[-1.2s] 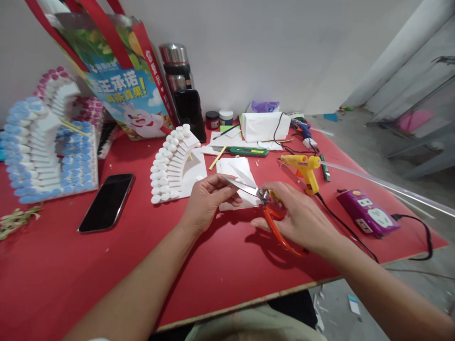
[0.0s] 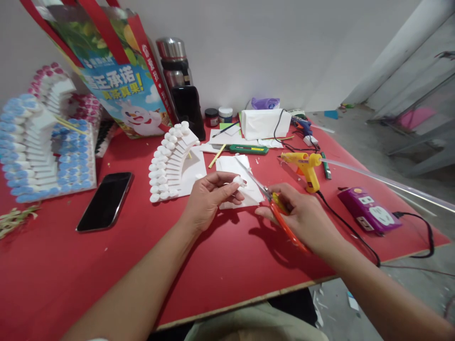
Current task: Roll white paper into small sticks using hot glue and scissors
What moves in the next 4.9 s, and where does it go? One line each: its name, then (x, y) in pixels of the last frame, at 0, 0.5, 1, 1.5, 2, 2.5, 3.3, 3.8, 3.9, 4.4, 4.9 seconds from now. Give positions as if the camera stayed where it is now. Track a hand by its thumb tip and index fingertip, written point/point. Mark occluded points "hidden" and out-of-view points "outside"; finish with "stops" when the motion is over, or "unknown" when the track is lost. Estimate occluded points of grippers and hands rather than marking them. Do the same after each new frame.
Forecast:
small white paper roll: (238, 181) (238, 181) (233, 179) (235, 181) (235, 180) (229, 178) (219, 170) stops
scissors with red and yellow handles: (274, 201) (280, 194) (293, 197) stops
yellow hot glue gun: (304, 164) (304, 164) (304, 164) (304, 164) (304, 164) (304, 164) (290, 156) (257, 179) stops
left hand: (239, 186)/(236, 180) (241, 187)/(238, 179) (237, 184)/(235, 176) (239, 185)/(239, 177) (242, 185)/(238, 178) (232, 180)/(229, 174) (223, 175)/(219, 167) (221, 175)/(216, 170) (222, 175)/(217, 169) stops
right hand: (260, 209)/(270, 199) (280, 197)/(288, 197) (237, 184)/(236, 180) (242, 183)/(239, 181) (241, 181)/(241, 185) (308, 193)/(318, 199) (278, 168)/(275, 169) (250, 191)/(252, 201) (250, 190)/(252, 200) (249, 190)/(253, 201) (249, 189)/(256, 203)

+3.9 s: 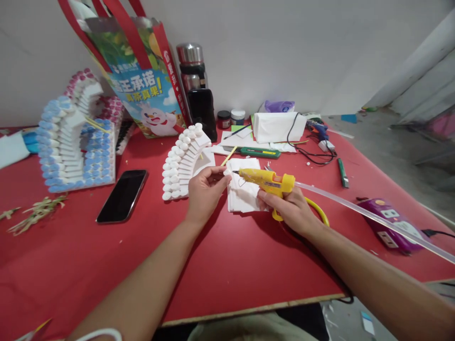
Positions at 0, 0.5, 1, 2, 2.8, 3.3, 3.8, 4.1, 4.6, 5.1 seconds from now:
yellow hot glue gun: (269, 182) (266, 182) (267, 181) (267, 182) (266, 182) (329, 167) (322, 166) (324, 169) stops
right hand: (260, 194)/(262, 204) (259, 193)/(262, 205) (259, 193)/(265, 208) (260, 193)/(266, 210) (259, 194)/(268, 210) (315, 172)/(315, 184) (308, 176)/(322, 184) (322, 193)/(329, 189) (261, 178)/(247, 163) (251, 183)/(233, 171)

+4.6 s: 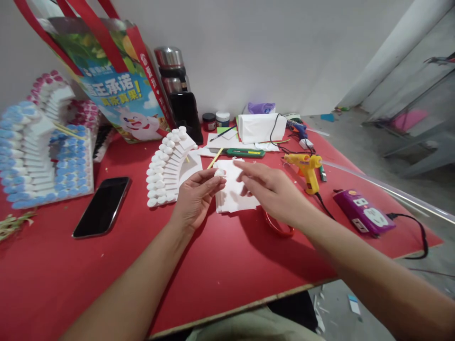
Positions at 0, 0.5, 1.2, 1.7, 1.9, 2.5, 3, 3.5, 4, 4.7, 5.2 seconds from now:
left hand: (223, 179)/(217, 172) (227, 180)/(221, 174) (228, 182)/(221, 179) (227, 182)/(220, 181) (228, 183)/(219, 182) (226, 180)/(218, 177) (228, 182)/(223, 178) (229, 182)/(223, 180) (229, 184)/(223, 174) (222, 176)/(221, 179) (224, 179)/(219, 176)
right hand: (246, 179)/(233, 165) (237, 184)/(219, 174) (239, 186)/(219, 177) (237, 188)/(217, 178) (236, 188)/(218, 177) (238, 182)/(224, 176) (238, 186)/(222, 181) (238, 186)/(222, 181) (239, 170)/(242, 179) (245, 176)/(243, 182) (281, 175)/(277, 177)

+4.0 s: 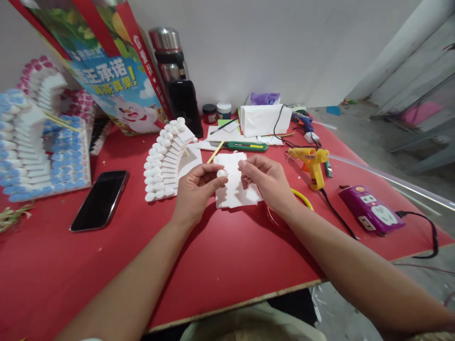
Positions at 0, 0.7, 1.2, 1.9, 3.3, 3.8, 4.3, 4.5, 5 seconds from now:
small white paper roll: (222, 174) (218, 173) (220, 173) (221, 171) (227, 183) (231, 185) (235, 182) stops
scissors with red and yellow handles: (290, 197) (290, 197) (290, 197) (290, 197) (262, 203) (261, 205) (282, 190) (287, 185) (271, 203)
left hand: (228, 178)/(223, 168) (220, 169)/(220, 173) (224, 174)/(218, 170) (223, 176)/(219, 168) (232, 185)/(230, 180) (234, 185)/(230, 185) (235, 187)/(233, 180) (234, 188)/(231, 179) (235, 187)/(229, 178)
right hand: (239, 163)/(243, 174) (245, 170)/(243, 176) (284, 170)/(280, 171) (297, 179)/(320, 200) (247, 230)/(255, 193) (245, 226)/(254, 195) (263, 195)/(271, 185) (272, 189)/(281, 182) (253, 223)/(264, 190)

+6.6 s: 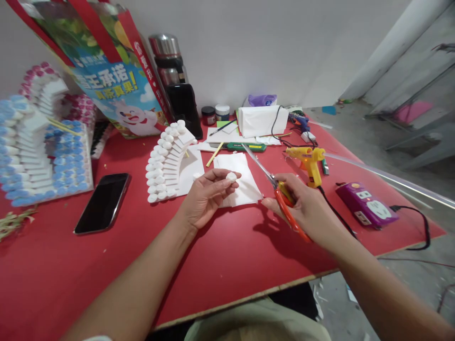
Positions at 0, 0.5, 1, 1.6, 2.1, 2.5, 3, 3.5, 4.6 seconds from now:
scissors with red and yellow handles: (280, 193) (265, 199) (263, 201) (277, 195) (263, 200) (261, 199) (263, 202) (267, 200) (275, 197)
right hand: (263, 201)/(272, 187) (251, 219)/(259, 188) (250, 215)/(258, 191) (261, 202)/(269, 188) (248, 219)/(259, 187) (246, 215)/(257, 186) (251, 210)/(259, 192) (251, 216)/(259, 188) (263, 198)/(268, 187)

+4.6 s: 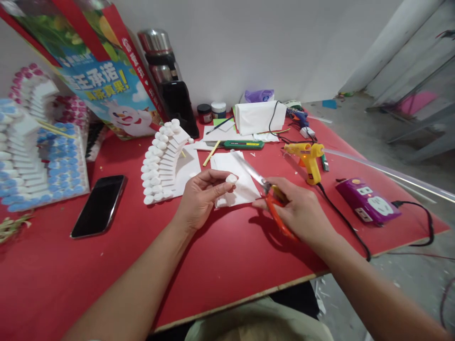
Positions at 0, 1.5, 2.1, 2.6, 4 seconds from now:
small white paper roll: (231, 179) (189, 178) (190, 176) (190, 176) hidden
scissors with red and yellow handles: (272, 196) (288, 193) stops
left hand: (233, 184)/(228, 177) (181, 182)/(185, 170) (241, 205)/(238, 186) (239, 203)/(236, 192) (202, 187)/(213, 179)
right hand: (260, 197)/(265, 185) (238, 173)/(233, 170) (252, 156)/(243, 156) (244, 162)/(239, 164) (234, 191)/(231, 193)

